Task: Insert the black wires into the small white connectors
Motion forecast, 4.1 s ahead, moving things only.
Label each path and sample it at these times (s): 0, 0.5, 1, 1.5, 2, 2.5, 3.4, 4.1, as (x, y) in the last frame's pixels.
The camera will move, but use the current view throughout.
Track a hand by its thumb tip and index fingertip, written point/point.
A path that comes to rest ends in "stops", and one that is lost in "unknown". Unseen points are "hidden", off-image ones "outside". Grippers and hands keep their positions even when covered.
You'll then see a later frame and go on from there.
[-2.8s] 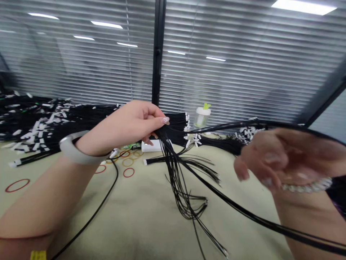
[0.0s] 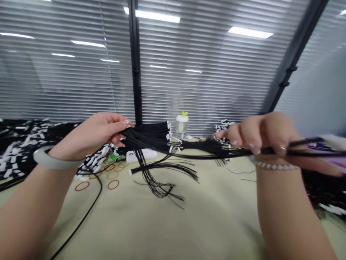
black wire bundle with white connectors: (181, 153) (210, 144) (216, 194) (192, 189) (185, 206) (189, 209) (181, 212) (183, 210)
left hand: (134, 124)/(134, 132) (154, 134)/(149, 134) (177, 187)/(174, 183) (162, 171)/(163, 181) (161, 174)/(162, 187) (161, 173)/(162, 187) (165, 178)/(165, 192) (163, 175)/(163, 188)
right hand: (308, 165)/(279, 156) (326, 77)/(331, 78) (244, 126)/(229, 127) (195, 130)/(195, 134) (166, 181)/(169, 186) (182, 173)/(181, 172) (176, 196)/(184, 204) (180, 201)/(181, 206)

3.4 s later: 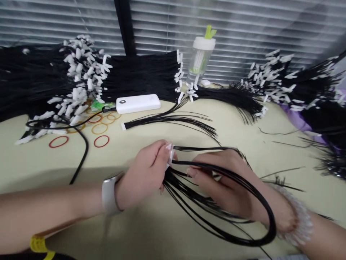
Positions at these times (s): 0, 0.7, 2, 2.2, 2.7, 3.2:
black wire bundle with white connectors: (200, 201) (201, 192) (213, 197) (206, 198) (203, 201) (202, 202)
left hand: (173, 145)/(172, 162) (169, 138)/(170, 155) (177, 145)/(175, 164) (176, 145)/(174, 164) (180, 147)/(173, 168) (181, 149)/(174, 170)
right hand: (192, 173)/(204, 185) (195, 176)/(195, 180) (289, 107)/(300, 72) (207, 164)/(204, 165) (195, 162)/(195, 166) (200, 167)/(200, 176)

